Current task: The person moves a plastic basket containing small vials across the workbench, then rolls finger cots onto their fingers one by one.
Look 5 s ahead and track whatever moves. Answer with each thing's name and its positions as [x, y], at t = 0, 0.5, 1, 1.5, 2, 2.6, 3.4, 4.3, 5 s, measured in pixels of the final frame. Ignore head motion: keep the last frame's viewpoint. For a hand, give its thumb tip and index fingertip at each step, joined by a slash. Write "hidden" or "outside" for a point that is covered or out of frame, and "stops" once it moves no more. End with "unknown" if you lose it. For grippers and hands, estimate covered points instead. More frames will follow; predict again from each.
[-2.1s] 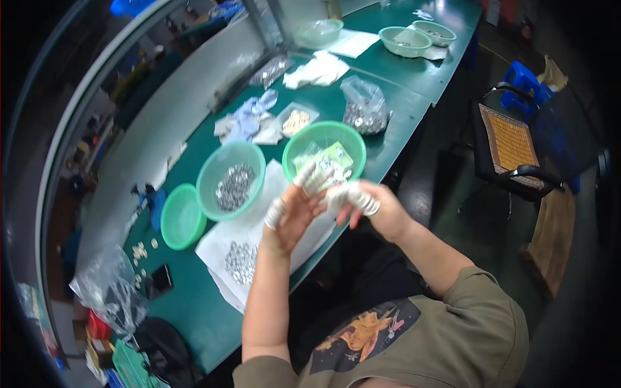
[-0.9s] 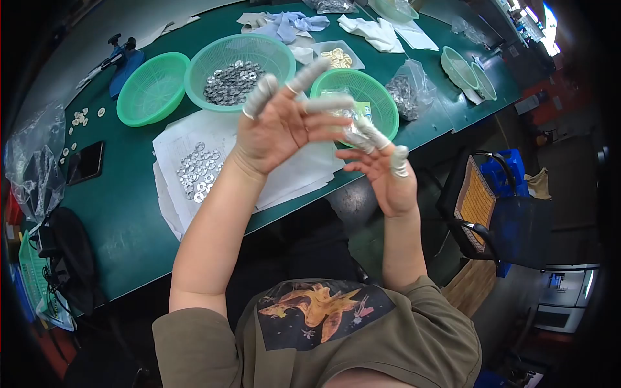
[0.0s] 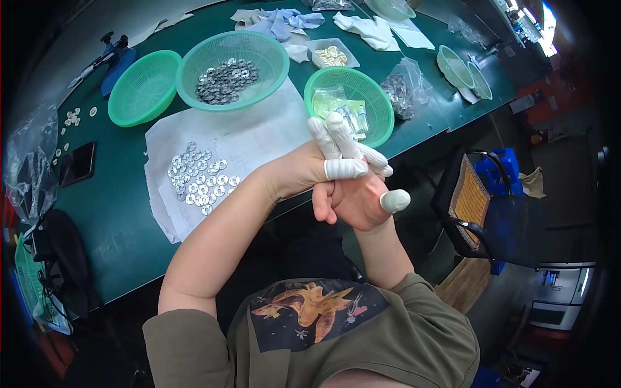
small clear plastic bag of vials: [336, 105] [336, 105] [336, 105] [336, 105] [340, 116] [345, 109] [359, 105] [340, 91] [344, 88]
left hand: [372, 169]/[381, 165] [332, 106]/[359, 111] [350, 135]/[366, 131] [298, 93]/[294, 83] unknown
right hand: [404, 177]/[323, 123] [396, 191]/[327, 123] [412, 179]/[332, 127] [388, 126]/[400, 104] [349, 106]/[346, 82] [346, 90]/[344, 83] [365, 78]/[361, 73] [371, 76]/[374, 69] [373, 68]/[372, 64]

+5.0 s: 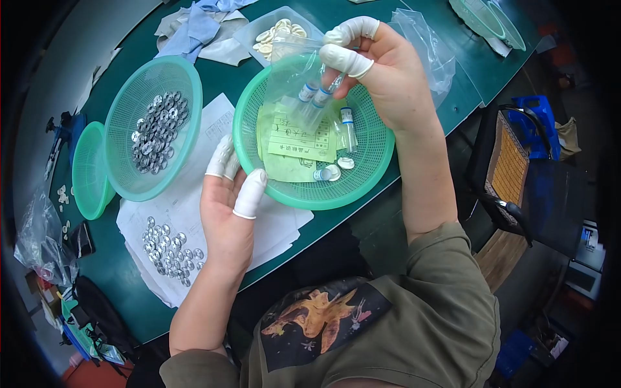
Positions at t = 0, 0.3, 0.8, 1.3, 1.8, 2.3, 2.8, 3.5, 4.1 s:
green plastic mesh basket with paper slips and vials: [311, 133] [311, 132] [313, 133] [312, 134] [314, 133] [318, 132] [313, 132] [307, 131] [298, 135]
small clear plastic bag of vials: [306, 85] [312, 85] [354, 115] [358, 78] [290, 124] [290, 124] [290, 124] [290, 124] [300, 156]
right hand: [326, 54]/[325, 45] [343, 51]/[336, 40] [386, 52]/[368, 37] [401, 31]/[389, 13] [331, 63]/[318, 36] [358, 25]/[347, 13] [356, 23]/[344, 16] [339, 47]/[333, 34] [316, 163]/[308, 130]

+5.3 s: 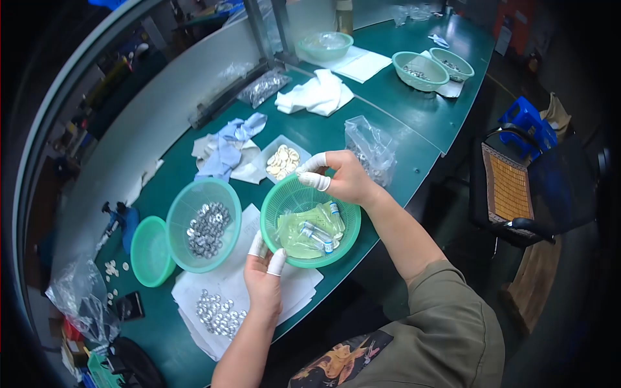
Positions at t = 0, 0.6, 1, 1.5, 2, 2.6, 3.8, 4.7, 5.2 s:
green plastic mesh basket with paper slips and vials: [310, 220] [312, 224] [322, 238] [419, 233] [465, 209] [396, 91] [360, 86] stops
right hand: [303, 181]/[303, 174] [330, 188]/[334, 170] [354, 227]/[359, 219] [445, 225]/[444, 218] [487, 209]/[482, 207] [418, 97]/[419, 106] unknown

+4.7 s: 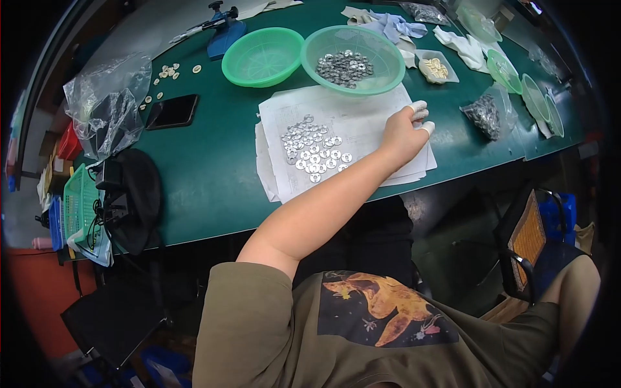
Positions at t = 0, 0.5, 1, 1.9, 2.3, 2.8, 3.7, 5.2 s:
left hand: [429, 126]/[422, 107] [431, 125]/[422, 105] [431, 125]/[421, 104] [430, 125]/[418, 102] [430, 123]/[420, 102] [429, 124]/[418, 101] [431, 125]/[419, 103] [424, 141]/[417, 116]

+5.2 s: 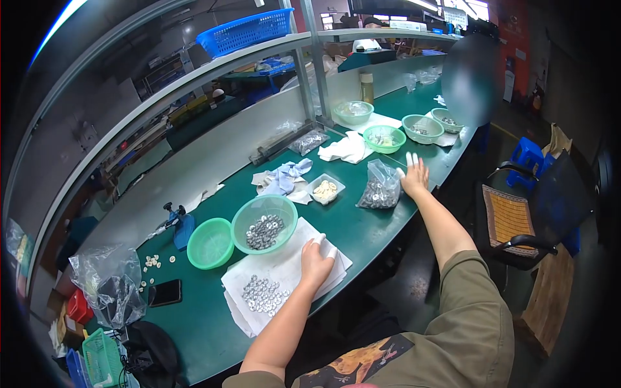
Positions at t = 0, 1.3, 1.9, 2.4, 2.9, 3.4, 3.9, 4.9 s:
right hand: [398, 171]/[409, 156] [397, 176]/[404, 166] [397, 176]/[404, 166] [398, 176]/[404, 166] [403, 178]/[404, 166] [402, 180]/[406, 166] [405, 183]/[409, 170] [403, 176]/[411, 169]

